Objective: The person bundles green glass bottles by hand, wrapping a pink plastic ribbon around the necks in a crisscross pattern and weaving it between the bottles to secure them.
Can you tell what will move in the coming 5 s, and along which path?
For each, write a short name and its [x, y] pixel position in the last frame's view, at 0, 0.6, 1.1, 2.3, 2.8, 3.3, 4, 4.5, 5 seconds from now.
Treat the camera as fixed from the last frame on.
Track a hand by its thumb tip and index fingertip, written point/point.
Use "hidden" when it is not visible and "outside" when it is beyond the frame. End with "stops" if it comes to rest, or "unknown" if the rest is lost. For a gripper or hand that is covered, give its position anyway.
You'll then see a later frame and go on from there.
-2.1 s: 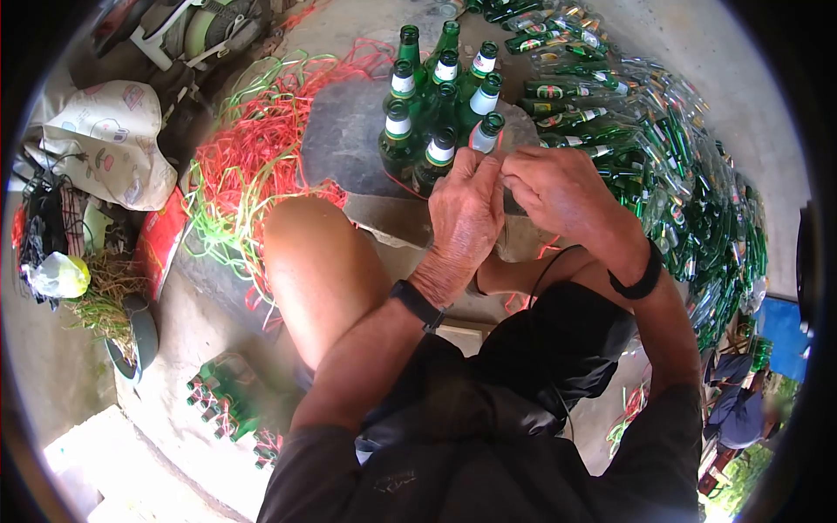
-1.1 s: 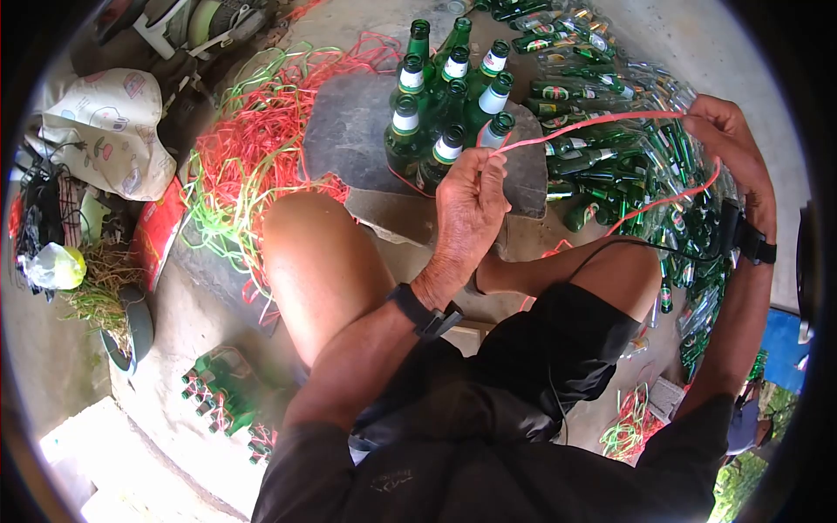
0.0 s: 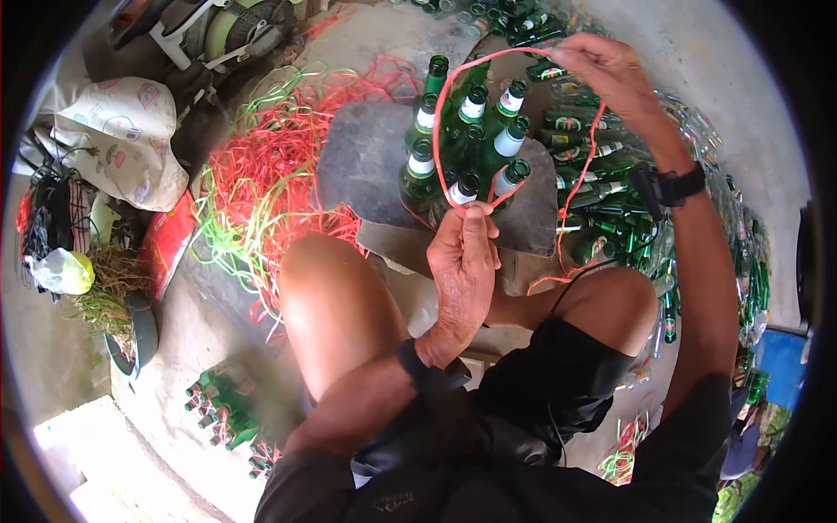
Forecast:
pink plastic ribbon: [477, 61] [414, 66] [418, 87] [418, 113] [417, 118] [416, 112] [473, 196] [479, 192] [481, 194]
left hand: [477, 208]/[496, 211] [452, 201]/[479, 207] [448, 197]/[475, 205] [444, 190]/[464, 203] [442, 182]/[454, 191] [444, 178]/[454, 193] [500, 222]/[487, 196] [517, 198]/[494, 165] [517, 187]/[502, 165]
right hand: [558, 56]/[555, 59] [452, 45]/[457, 47] [465, 49]/[476, 56] [497, 68]/[500, 84] [518, 94]/[510, 96] [525, 104]/[527, 110] [525, 108]/[528, 105] [525, 110]/[527, 107] [525, 116]/[522, 110]

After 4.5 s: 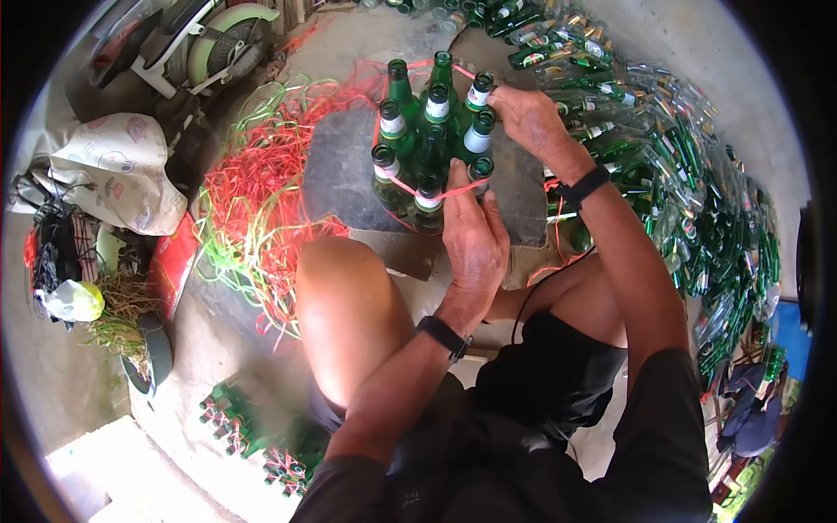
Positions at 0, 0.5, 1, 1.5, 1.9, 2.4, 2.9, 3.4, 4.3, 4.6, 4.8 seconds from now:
left hand: [488, 193]/[460, 162] [486, 181]/[470, 160] [486, 181]/[472, 161] [486, 182]/[471, 161] [486, 184]/[474, 168] stops
right hand: [492, 101]/[495, 97] [494, 106]/[490, 101] [508, 119]/[503, 114] [511, 171]/[513, 168] [505, 211]/[505, 206] [493, 214]/[498, 213] [479, 217]/[483, 213] [475, 169]/[481, 162] [478, 151]/[487, 147] [496, 150]/[491, 151] [498, 158]/[492, 154]

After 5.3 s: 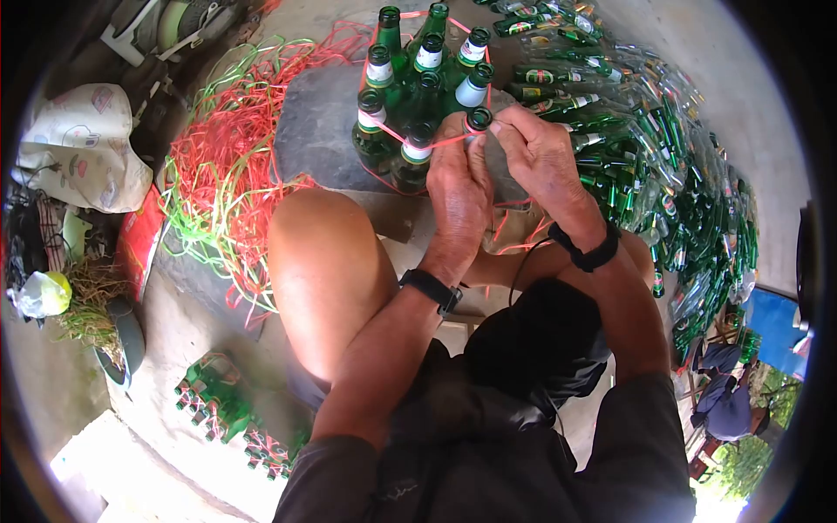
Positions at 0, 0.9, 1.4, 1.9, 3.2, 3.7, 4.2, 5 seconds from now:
pink plastic ribbon: [450, 140] [452, 138] [454, 137] [448, 140] [417, 140] [433, 144] [441, 142] [444, 136]
left hand: [478, 138]/[472, 128] [477, 159]/[457, 126] [483, 166]/[490, 171] [455, 159]/[456, 166] [441, 150]/[443, 164] [438, 157]/[448, 166] [443, 154]/[456, 165] [448, 146]/[466, 162]
right hand: [498, 127]/[500, 129] [492, 171]/[496, 171] [478, 203]/[476, 194] [494, 205]/[496, 202] [452, 143]/[455, 130] [442, 126]/[441, 125] [460, 125]/[460, 120] [446, 91]/[466, 108]

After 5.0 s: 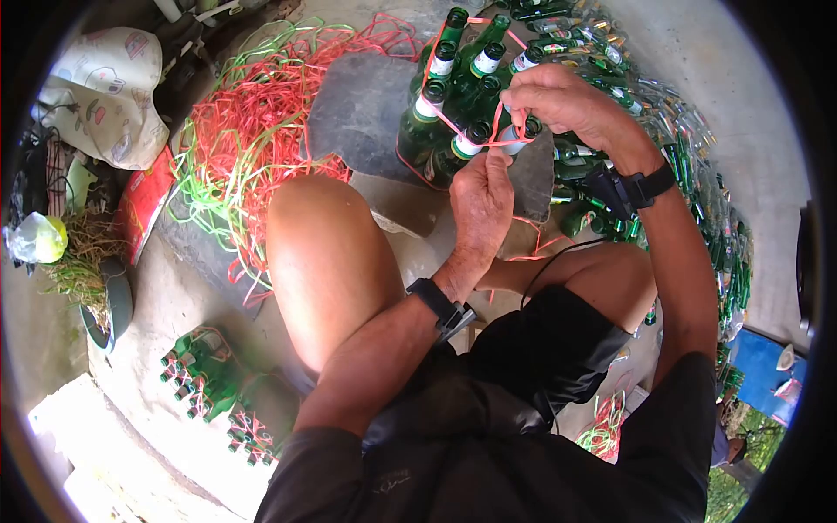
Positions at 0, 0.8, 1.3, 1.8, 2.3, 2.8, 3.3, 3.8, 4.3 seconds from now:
pink plastic ribbon: [496, 137] [500, 128] [506, 122] [505, 115] [503, 110] [497, 105] [490, 112] [493, 117] [492, 133]
left hand: [497, 147]/[507, 166] [501, 144]/[516, 161] [503, 145]/[519, 159] [501, 140]/[518, 157] [503, 141]/[519, 156] [504, 139]/[521, 159] [503, 150]/[517, 162] [490, 165]/[504, 172] [488, 164]/[498, 175]
right hand: [508, 97]/[522, 115] [522, 85]/[517, 98] [527, 90]/[510, 72] [519, 105]/[496, 72] [518, 112]/[490, 76] [511, 99]/[481, 72] [502, 94]/[479, 74] [503, 94]/[482, 73] [519, 141]/[517, 104]

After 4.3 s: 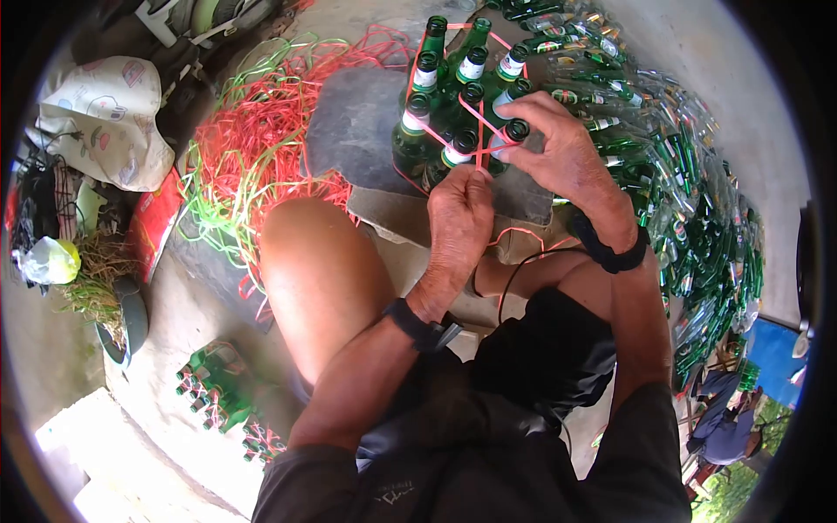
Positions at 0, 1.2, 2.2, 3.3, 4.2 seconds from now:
pink plastic ribbon: [480, 141] [477, 137] [496, 134] [479, 130] [475, 128]
left hand: [478, 173]/[490, 183] [473, 174]/[483, 191] [489, 159]/[474, 168] [466, 113]/[451, 113] [460, 109]/[446, 108]

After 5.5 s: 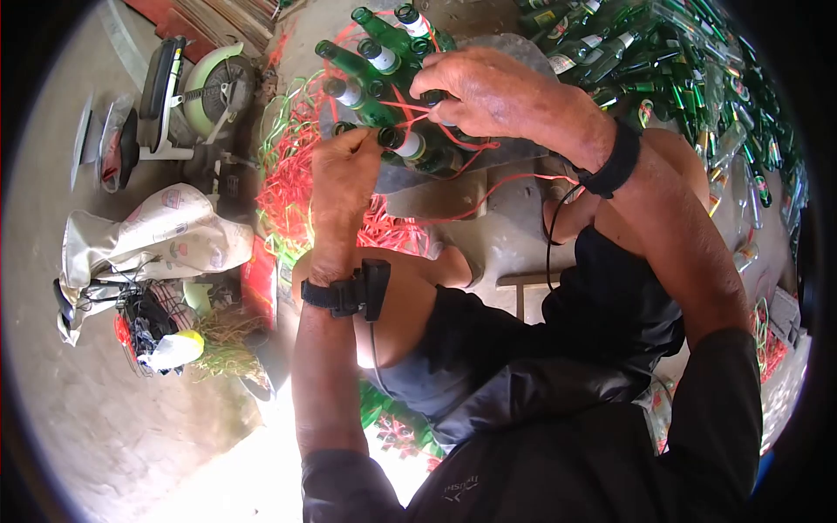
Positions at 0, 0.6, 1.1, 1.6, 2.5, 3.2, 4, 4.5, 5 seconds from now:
pink plastic ribbon: [408, 115] [409, 115] [409, 116] [408, 117] [400, 116] [394, 135] [392, 129] [388, 130] [389, 111]
left hand: [380, 134]/[382, 137] [378, 143]/[382, 134] [378, 152]/[379, 148] [381, 154]/[386, 150] [388, 146]/[394, 143] [390, 137]/[399, 141] [386, 131]/[402, 143] [382, 130]/[400, 135] [381, 140]/[400, 139]
right hand: [440, 111]/[422, 90] [439, 108]/[422, 90] [438, 109]/[421, 90] [436, 115]/[420, 92] [404, 103]/[376, 94] [411, 117]/[392, 139] [390, 108]/[394, 102] [384, 110]/[387, 100] [384, 75]/[379, 71]

